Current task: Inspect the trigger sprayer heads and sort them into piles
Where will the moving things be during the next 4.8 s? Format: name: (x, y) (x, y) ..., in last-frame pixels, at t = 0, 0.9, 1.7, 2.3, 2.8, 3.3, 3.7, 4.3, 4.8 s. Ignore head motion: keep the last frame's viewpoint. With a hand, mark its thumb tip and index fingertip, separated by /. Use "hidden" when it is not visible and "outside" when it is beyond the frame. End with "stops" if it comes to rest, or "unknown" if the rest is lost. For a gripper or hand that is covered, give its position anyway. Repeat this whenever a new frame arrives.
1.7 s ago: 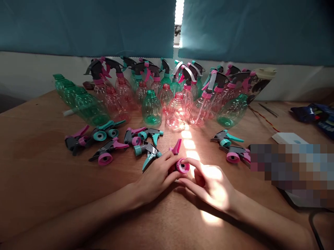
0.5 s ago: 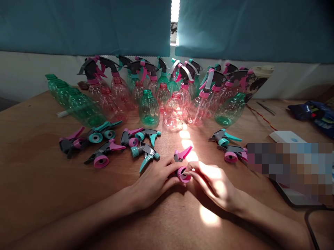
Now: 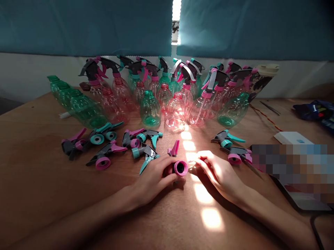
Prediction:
pink and grey sprayer head: (177, 162) (177, 163) (183, 170) stops
small white gasket: (192, 166) (191, 165) (189, 176) (188, 175) (189, 176) (188, 176) (188, 178) (189, 177) (188, 174)
left hand: (182, 174)/(184, 170) (180, 173)/(182, 167) (186, 183)/(189, 172) (186, 182)/(190, 171) (187, 182)/(189, 171) (186, 183)/(189, 171) (187, 183)/(192, 173) (188, 184)/(190, 173) (189, 184)/(189, 171)
right hand: (197, 163)/(195, 164) (194, 162)/(190, 164) (190, 175)/(197, 177) (196, 166)/(195, 161) (197, 185)/(195, 176) (196, 184)/(189, 169) (194, 185)/(188, 165) (196, 185)/(192, 163) (195, 184)/(186, 159)

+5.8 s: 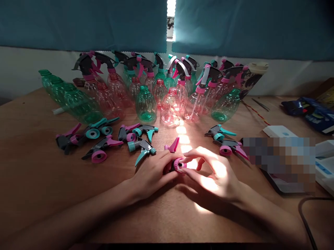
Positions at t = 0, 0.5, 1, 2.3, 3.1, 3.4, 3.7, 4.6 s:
pink and grey sprayer head: (177, 160) (191, 160) (271, 165) (236, 166) stops
teal and grey sprayer head: (142, 147) (142, 147) (142, 147) (142, 147) (139, 161) (147, 153) (163, 164) (154, 155)
small white gasket: hidden hidden hidden hidden (127, 153) (139, 149) (164, 170) (156, 157)
left hand: (181, 173)/(182, 162) (195, 178)/(192, 159) (204, 168)/(200, 161) (108, 163)/(115, 157) (136, 159)/(135, 147) (146, 158)/(144, 145) (165, 176)/(168, 162) (158, 163)/(161, 153)
right hand: (183, 176)/(182, 160) (195, 167)/(190, 161) (257, 168)/(264, 163) (151, 165)/(153, 152) (145, 163)/(141, 161) (158, 156)/(155, 157) (166, 149)/(165, 158) (159, 166)/(158, 156)

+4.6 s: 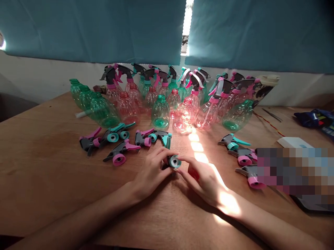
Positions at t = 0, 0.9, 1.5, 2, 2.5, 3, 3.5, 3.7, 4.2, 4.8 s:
teal and grey sprayer head: (172, 160) (173, 158) (172, 157) (172, 159) (168, 153) (170, 157) (172, 160) stops
small white gasket: (175, 162) (176, 161) (175, 159) (175, 161) (171, 154) (174, 159) (175, 162) (176, 162) (175, 160) (176, 162)
left hand: (176, 167)/(179, 158) (175, 166)/(182, 154) (176, 164)/(180, 153) (175, 166)/(181, 153) (172, 159)/(175, 149) (173, 163)/(178, 153) (173, 165)/(181, 156) (175, 168)/(183, 158) (174, 165)/(178, 154) (176, 167)/(182, 157)
right hand: (180, 170)/(177, 160) (176, 173)/(176, 158) (177, 175)/(176, 158) (175, 178)/(174, 157) (177, 172)/(175, 157) stops

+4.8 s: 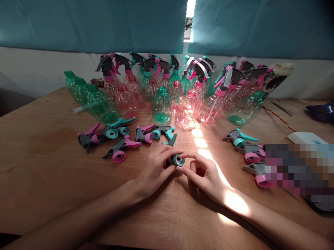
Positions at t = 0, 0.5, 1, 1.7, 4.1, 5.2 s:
teal and grey sprayer head: (175, 157) (174, 157) (174, 158) (178, 160) (175, 155) (180, 163)
small white gasket: (179, 160) (179, 159) (178, 160) (182, 163) (193, 156) (185, 167)
left hand: (178, 165)/(185, 154) (175, 163)/(181, 152) (178, 165)/(183, 155) (183, 168)/(186, 160) (175, 163)/(183, 153) (183, 173)/(191, 161)
right hand: (180, 168)/(178, 160) (181, 171)/(178, 157) (180, 170)/(177, 160) (179, 173)/(178, 161) (190, 153)/(191, 157) (191, 170)/(194, 166)

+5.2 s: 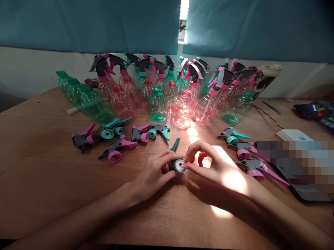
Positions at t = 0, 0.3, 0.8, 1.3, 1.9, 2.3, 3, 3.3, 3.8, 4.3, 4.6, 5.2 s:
teal and grey sprayer head: (175, 162) (175, 163) (174, 164) (174, 164) (174, 163) (174, 163) (177, 162) (176, 162) (210, 154) (238, 155) (231, 154) (231, 154)
teal and grey sprayer head: (159, 131) (159, 131) (159, 131) (159, 131) (159, 131) (159, 131) (159, 131) (159, 131) (159, 131) (159, 131) (159, 131) (153, 135)
left hand: (179, 171)/(186, 160) (178, 171)/(185, 158) (179, 173)/(185, 161) (179, 172)/(185, 161) (179, 170)/(185, 163) (178, 172)/(187, 163) (180, 171)/(187, 160) (179, 170)/(186, 160) (207, 163)/(216, 153) unknown
right hand: (186, 168)/(189, 164) (188, 168)/(183, 158) (186, 171)/(182, 151) (186, 172)/(181, 150) (186, 170)/(181, 150) (184, 169)/(178, 150) unknown

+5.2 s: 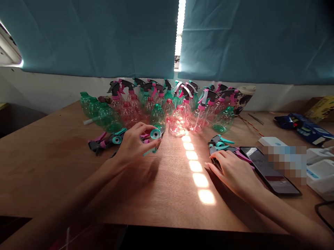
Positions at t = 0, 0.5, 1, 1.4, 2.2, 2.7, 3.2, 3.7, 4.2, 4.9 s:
teal and grey sprayer head: (154, 139) (151, 161) (169, 163) (166, 158) (170, 166) (171, 165) (173, 170) (173, 169) (163, 156) (167, 159)
small white gasket: (156, 134) (154, 154) (173, 158) (169, 153) (173, 161) (175, 161) (179, 166) (180, 165) (179, 169) (180, 171)
left hand: (158, 139)/(156, 131) (163, 165)/(157, 153) (179, 166)/(179, 157) (172, 157)/(174, 145) (178, 164)/(175, 156) (176, 163)/(177, 156) (181, 168)/(183, 160) (179, 166)/(181, 160) (172, 157)/(169, 147) (176, 162)/(173, 152)
right hand: (209, 164)/(213, 164) (195, 166)/(195, 162) (183, 163)/(181, 160) (178, 173)/(176, 159) (173, 182)/(172, 159) (175, 182)/(176, 162) (182, 170)/(179, 166) (183, 167)/(181, 168) (180, 170)/(182, 171) (177, 174)/(180, 172)

